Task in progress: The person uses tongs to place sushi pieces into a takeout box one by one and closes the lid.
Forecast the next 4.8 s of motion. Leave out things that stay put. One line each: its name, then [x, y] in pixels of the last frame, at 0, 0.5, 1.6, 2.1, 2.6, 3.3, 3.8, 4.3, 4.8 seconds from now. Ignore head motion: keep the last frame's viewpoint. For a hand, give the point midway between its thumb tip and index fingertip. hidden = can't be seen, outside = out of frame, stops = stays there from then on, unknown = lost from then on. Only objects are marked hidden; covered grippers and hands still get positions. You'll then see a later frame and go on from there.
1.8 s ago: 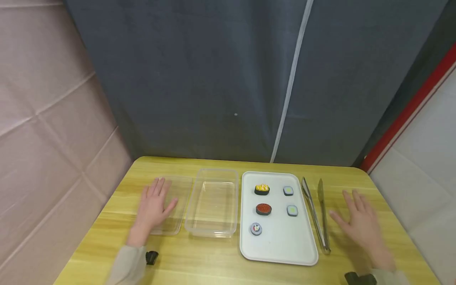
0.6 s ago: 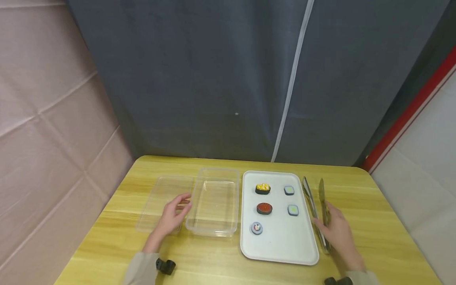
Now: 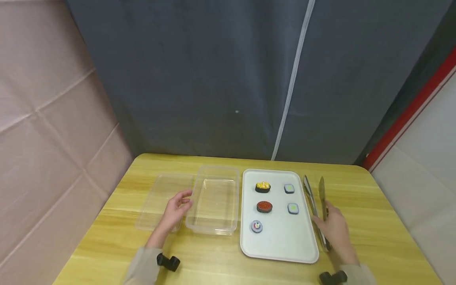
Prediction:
metal tongs: [318, 212] [321, 208] [329, 203] [324, 200] [315, 195] [297, 190] [295, 189] stops
right hand: [324, 211] [328, 213] [338, 210] [333, 206] [323, 200] [305, 194] [301, 192] stops

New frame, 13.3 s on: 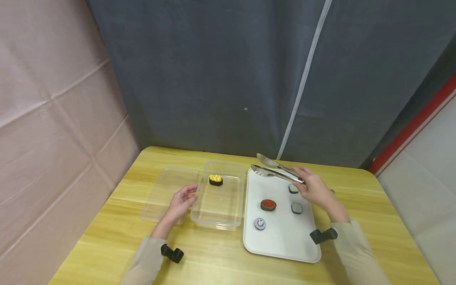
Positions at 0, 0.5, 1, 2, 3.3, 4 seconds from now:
metal tongs: [288, 174] [309, 179] [319, 189] [319, 193] [320, 183] [302, 174]
square green-centered sushi roll: [294, 188] [294, 188] [294, 188] [293, 186] [290, 173] [272, 165]
right hand: [293, 176] [317, 183] [328, 193] [327, 196] [328, 187] [308, 176]

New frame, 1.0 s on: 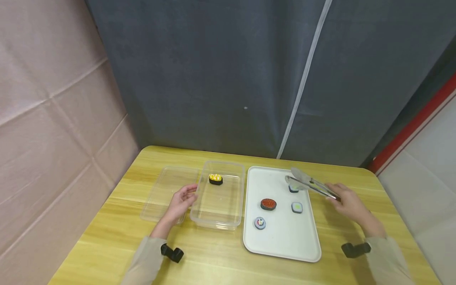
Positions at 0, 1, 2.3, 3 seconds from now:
metal tongs: [319, 188] [320, 192] [320, 182] [302, 173]
square green-centered sushi roll: [294, 188] [293, 186] [290, 173] [272, 165]
right hand: [328, 193] [327, 195] [328, 186] [309, 176]

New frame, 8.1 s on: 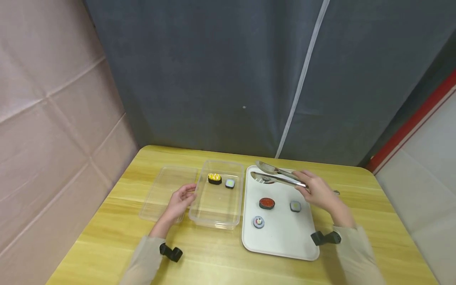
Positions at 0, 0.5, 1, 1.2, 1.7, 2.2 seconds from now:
metal tongs: [288, 177] [300, 194] [301, 204] [299, 205] [297, 207] [297, 208]
right hand: [295, 181] [307, 198] [308, 208] [307, 209] stops

